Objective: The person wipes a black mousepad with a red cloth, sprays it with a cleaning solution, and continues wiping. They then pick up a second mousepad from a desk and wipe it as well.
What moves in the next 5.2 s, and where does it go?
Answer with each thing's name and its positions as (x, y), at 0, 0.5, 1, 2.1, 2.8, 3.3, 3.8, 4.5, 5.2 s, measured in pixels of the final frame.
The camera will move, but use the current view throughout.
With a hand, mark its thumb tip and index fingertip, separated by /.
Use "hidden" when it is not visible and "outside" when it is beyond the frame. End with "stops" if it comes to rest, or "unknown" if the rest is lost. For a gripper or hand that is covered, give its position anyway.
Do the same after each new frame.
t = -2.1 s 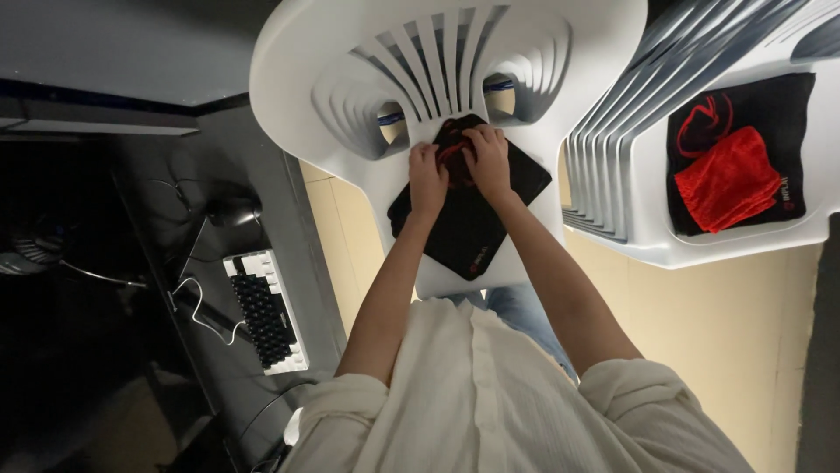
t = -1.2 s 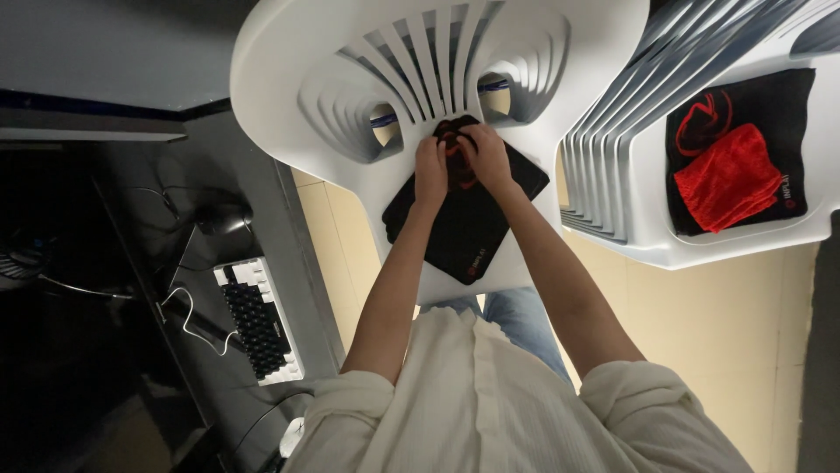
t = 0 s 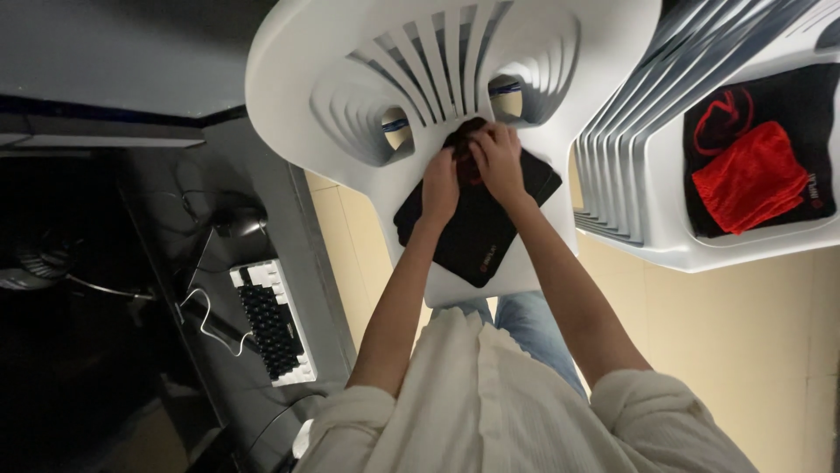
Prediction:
stack of black mousepads with red logo: (476, 205) (476, 203) (476, 204) (474, 205) (472, 205) (474, 206) (471, 214) (463, 236) (470, 202)
left hand: (453, 161)/(451, 149) (447, 175)/(441, 162) (447, 172)/(443, 149) (446, 171)/(436, 165) (442, 174)/(429, 161) (443, 177)/(429, 169) (444, 192)/(434, 189) (428, 229)/(423, 209) (423, 201)/(414, 193)
right hand: (474, 142)/(476, 132) (497, 146)/(505, 145) (500, 142)/(506, 133) (488, 138)/(496, 130) (484, 141)/(490, 135) (479, 146)/(487, 131) (485, 157)/(491, 142) (477, 234)/(475, 222) (464, 138)/(472, 130)

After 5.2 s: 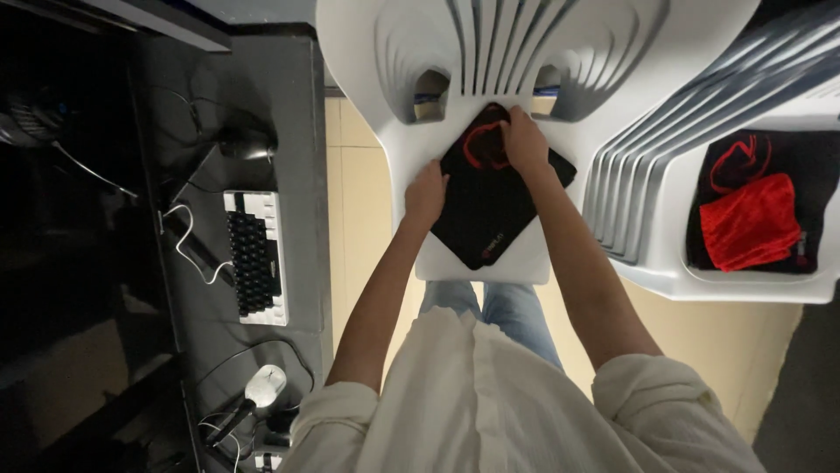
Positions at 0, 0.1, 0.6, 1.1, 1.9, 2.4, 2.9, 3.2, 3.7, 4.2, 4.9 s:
stack of black mousepads with red logo: (491, 188) (492, 188) (488, 190) (490, 193) (480, 198) (490, 193) (484, 195) (487, 198) (481, 183) (501, 178) (507, 164)
left hand: (447, 174)/(438, 165) (442, 179)/(436, 173) (434, 183)/(429, 172) (439, 189)/(430, 171) (448, 213)/(446, 197) (430, 186)/(427, 180) (425, 187)/(422, 178) (430, 200)/(417, 184) (423, 183)/(419, 172) (457, 179)/(450, 165) (462, 185)/(444, 170)
right hand: (502, 123)/(511, 118) (500, 121)/(510, 119) (495, 130)/(506, 124) (496, 132)/(512, 115) (496, 164)/(508, 111) (498, 130)/(513, 131) (505, 138)/(511, 124) (498, 145)/(513, 125) (533, 175)/(532, 168) (542, 211)/(551, 189) (542, 192)/(546, 188)

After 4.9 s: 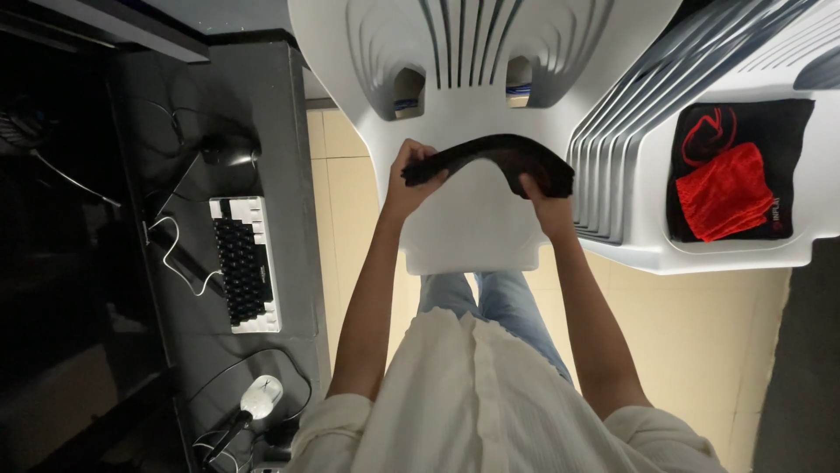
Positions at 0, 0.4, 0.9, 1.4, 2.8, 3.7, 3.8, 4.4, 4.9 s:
stack of black mousepads with red logo: (488, 148) (479, 155) (478, 187) (474, 182) (491, 183) stops
left hand: (446, 172)/(427, 157) (444, 181)/(429, 155) (443, 206)/(429, 201) (435, 198)/(415, 187) (530, 169)/(546, 165) (554, 168)/(554, 164) (554, 170)/(554, 165) (546, 169)/(553, 162) (541, 157)/(545, 155)
right hand: (525, 174)/(529, 171) (506, 186)/(521, 160) (530, 163)/(545, 160) (527, 158)/(535, 134) (546, 198)/(562, 191) (558, 188)/(566, 187) stops

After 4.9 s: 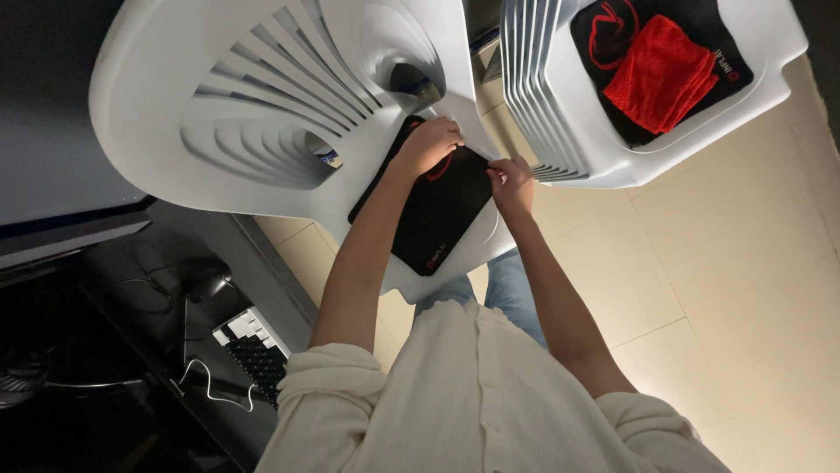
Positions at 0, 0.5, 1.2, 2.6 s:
left hand: (455, 150)/(458, 146) (437, 140)/(438, 122) (396, 166)/(377, 154) (376, 221)/(361, 214)
right hand: (490, 171)/(491, 164) (490, 192)/(503, 171) (459, 209)/(477, 193) (444, 186)/(449, 167)

